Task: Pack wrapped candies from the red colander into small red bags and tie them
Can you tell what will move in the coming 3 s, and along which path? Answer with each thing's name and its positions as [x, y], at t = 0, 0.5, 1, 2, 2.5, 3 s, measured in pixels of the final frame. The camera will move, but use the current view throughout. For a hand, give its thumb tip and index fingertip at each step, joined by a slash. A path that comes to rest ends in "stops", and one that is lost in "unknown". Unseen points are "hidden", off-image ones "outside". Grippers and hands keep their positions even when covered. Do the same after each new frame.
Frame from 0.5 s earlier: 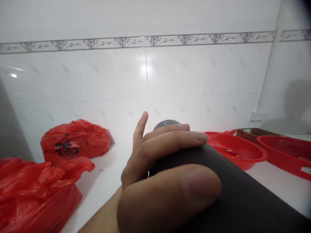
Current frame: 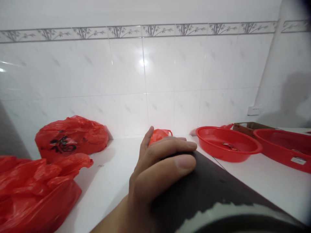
dark thermos bottle: hidden [184, 187] [191, 210] [185, 218] [183, 223] [189, 224]
steel thermos lid: hidden [236, 173] [212, 193] [205, 188] [201, 186] [213, 197]

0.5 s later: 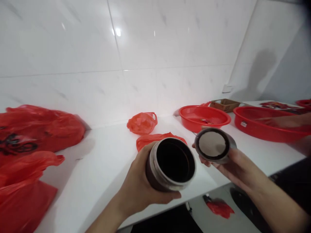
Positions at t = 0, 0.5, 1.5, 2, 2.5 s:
dark thermos bottle: [165, 167] [172, 186] [166, 196] [165, 201] [170, 200]
steel thermos lid: [213, 145] [192, 169] [185, 165] [182, 164] [193, 172]
left hand: [180, 196]/[165, 147] [191, 210]/[183, 158] [188, 211]/[188, 162] [186, 210]/[189, 165] [195, 222]/[194, 167]
right hand: [220, 152]/[200, 135] [205, 197]/[172, 153] [190, 178]/[175, 154] [192, 188]/[170, 155] [209, 201]/[177, 156]

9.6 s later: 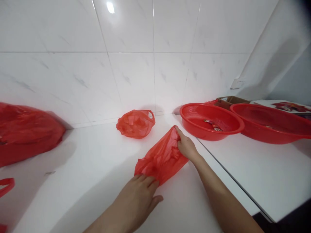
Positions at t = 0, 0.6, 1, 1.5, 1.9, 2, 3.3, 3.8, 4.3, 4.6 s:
small red plastic bag: [161, 159] [156, 165] [168, 194] [171, 200] [173, 199] [171, 193] [172, 195] [171, 192] stops
red colander: [211, 121] [211, 120] [193, 131] [192, 134] stops
red and gold wrapped candy: hidden hidden [192, 142] [196, 135] [198, 130] [195, 137] [171, 178] stops
dark red candy with white label: [216, 128] [216, 128] [216, 128] [216, 128] [216, 128] [216, 128] [187, 136] [162, 188] stops
left hand: [160, 191]/[159, 188] [137, 165]/[141, 156] [140, 173]/[146, 174] [142, 174]/[148, 172] [142, 172]/[146, 163] [144, 172]/[146, 159] [144, 168]/[140, 150] [143, 170]/[138, 150] [144, 167]/[139, 150] [145, 167]/[139, 150]
right hand: [181, 142]/[176, 127] [200, 130]/[200, 125] [183, 127]/[180, 119] [192, 150]/[187, 146] [194, 131]/[192, 128] [190, 129]/[186, 126] [179, 136]/[182, 133] [181, 129]/[181, 124] [186, 150]/[181, 146] [180, 153]/[168, 143]

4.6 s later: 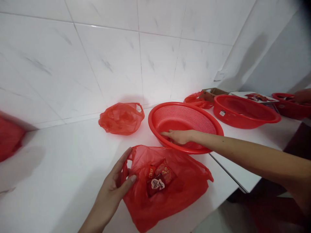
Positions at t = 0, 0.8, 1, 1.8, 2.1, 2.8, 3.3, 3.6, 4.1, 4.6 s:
small red plastic bag: [164, 184] [158, 193] [159, 189] [162, 186] [161, 189] [151, 189] [137, 232] outside [114, 208] [140, 214]
red colander: [186, 127] [186, 127] [186, 127] [199, 118] [202, 118] stops
red and gold wrapped candy: [166, 172] [166, 172] [166, 172] [166, 172] [166, 172] [171, 198] hidden hidden hidden hidden
small dark wrapped candy: hidden [150, 177] [146, 185] [146, 185] [146, 185] hidden hidden hidden hidden hidden
left hand: [138, 169]/[129, 149] [135, 170]/[126, 147] [133, 169]/[124, 147] [131, 168]/[131, 168] [128, 171]/[130, 167] unknown
right hand: [172, 146]/[159, 137] [157, 180]/[150, 171] [162, 166]/[155, 156] [202, 131]/[203, 126] [194, 175]/[185, 151] [218, 91]/[206, 69] unknown

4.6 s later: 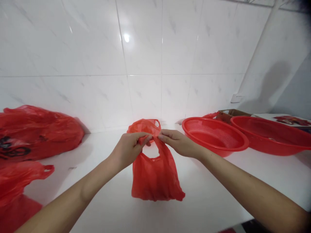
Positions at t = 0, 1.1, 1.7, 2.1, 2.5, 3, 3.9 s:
small red plastic bag: [155, 175] [156, 161] [159, 167] [159, 162] [158, 164] [156, 166] [152, 163]
left hand: [151, 138]/[152, 146] [129, 152]/[129, 164] [154, 154]/[153, 149] [151, 153]/[150, 152] [148, 158]/[148, 158] [150, 159]/[149, 160] [138, 154]/[135, 160]
right hand: [159, 136]/[162, 146] [170, 137]/[174, 142] [162, 156]/[167, 155] [169, 152]/[172, 153] [168, 154]/[169, 152] [161, 158]/[161, 154] [172, 144]/[176, 151]

